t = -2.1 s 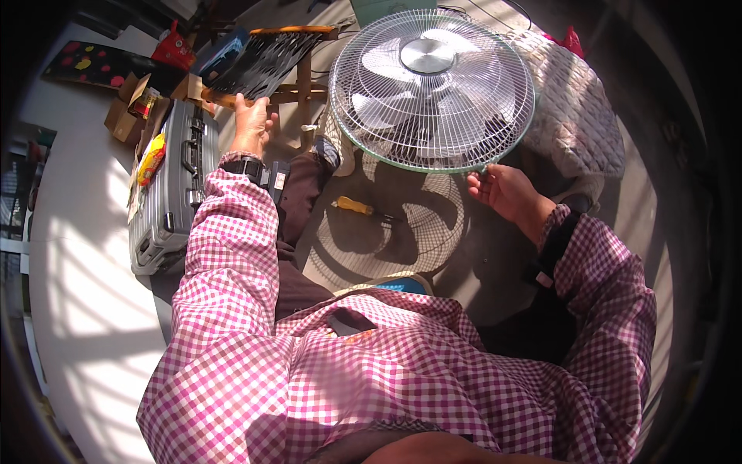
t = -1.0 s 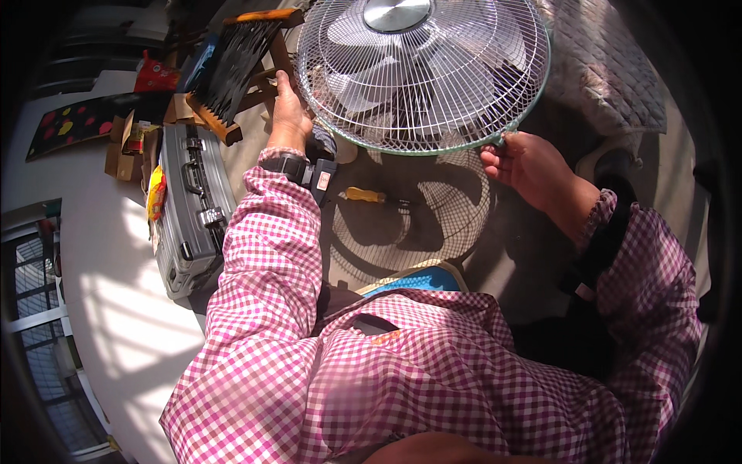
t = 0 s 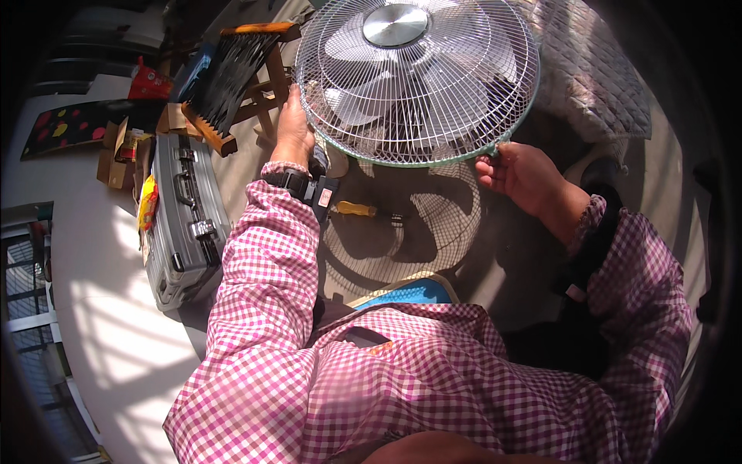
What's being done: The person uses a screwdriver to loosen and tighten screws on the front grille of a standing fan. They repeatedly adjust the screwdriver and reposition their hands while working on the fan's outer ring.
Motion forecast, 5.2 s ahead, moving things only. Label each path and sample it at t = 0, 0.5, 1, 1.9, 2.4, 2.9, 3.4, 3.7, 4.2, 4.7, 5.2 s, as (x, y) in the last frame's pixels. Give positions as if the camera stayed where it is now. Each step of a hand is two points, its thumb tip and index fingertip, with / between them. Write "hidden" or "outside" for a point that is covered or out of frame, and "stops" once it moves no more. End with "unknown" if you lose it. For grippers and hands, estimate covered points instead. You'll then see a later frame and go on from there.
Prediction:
yellow-handled screwdriver: (368, 211) (368, 211) (368, 211) (368, 211) (368, 211) (351, 205) (415, 219) (435, 218) (436, 197) (410, 203) (401, 204)
green fan with wire grille: (415, 70) (418, 71) (417, 79) (410, 89) (439, 101) (438, 131) (423, 111) (424, 109) (435, 115) (477, 90) (464, 87)
left hand: (292, 86)/(313, 83) (297, 86)/(314, 84) (304, 88)/(323, 85) (304, 91)/(323, 80) (322, 141)/(331, 139) (388, 208)/(389, 198) (412, 228)/(409, 217) (440, 210)/(451, 209) (441, 198)/(444, 190) (430, 184)/(432, 185) (424, 182)/(432, 180)
right hand: (497, 146)/(485, 150) (497, 146)/(484, 151) (507, 146)/(492, 150) (516, 144)/(504, 156) (513, 138)/(500, 148) (503, 136)/(487, 143) (502, 140)/(488, 146) (502, 141)/(486, 147) (506, 137)/(487, 143) (517, 133)/(499, 139) (521, 130)/(500, 138)

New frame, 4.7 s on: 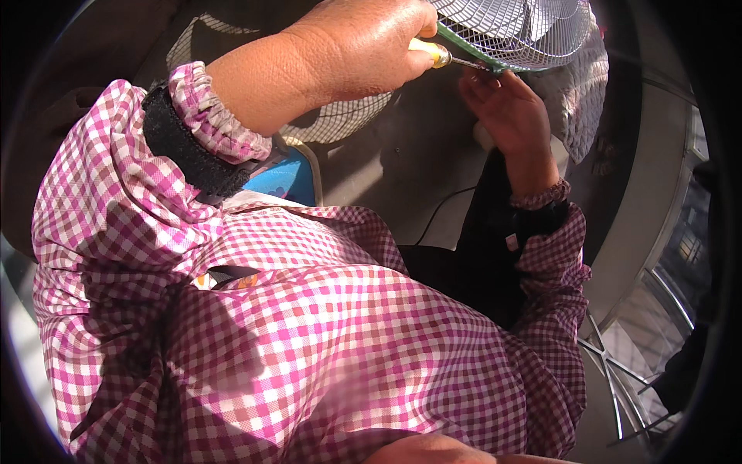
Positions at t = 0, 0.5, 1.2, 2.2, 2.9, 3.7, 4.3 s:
yellow-handled screwdriver: (434, 55) (412, 44) (410, 50) (435, 45) (431, 51) (423, 54) (419, 52)
green fan with wire grille: (516, 17) outside outside outside (585, 1) (583, 5) (594, 11)
left hand: (441, 48)/(419, 47) (435, 41)/(424, 42) (438, 43)/(427, 48) (422, 65)/(411, 42) (409, 64)/(399, 34) (388, 65)/(400, 35) (381, 62)/(393, 33)
right hand: (510, 72)/(493, 62) (516, 74)/(498, 63) (516, 75)/(495, 64) (507, 70)/(483, 55) (486, 64)/(473, 57) (481, 60)/(467, 48) (495, 63)/(475, 48)

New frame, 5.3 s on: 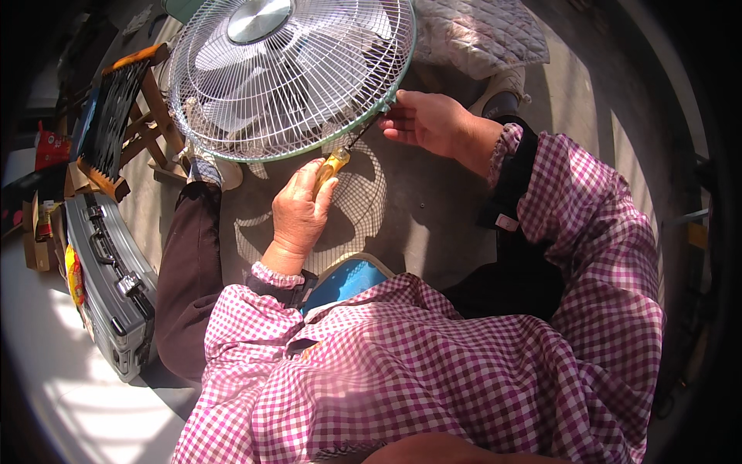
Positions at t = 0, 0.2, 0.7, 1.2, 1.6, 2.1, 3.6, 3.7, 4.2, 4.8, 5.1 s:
right hand: (397, 93)/(379, 104) (400, 90)/(385, 101) (424, 162)/(423, 160) (425, 205)/(413, 202) (424, 209)/(421, 207) (414, 93)/(412, 93) (397, 90)/(394, 93) stops

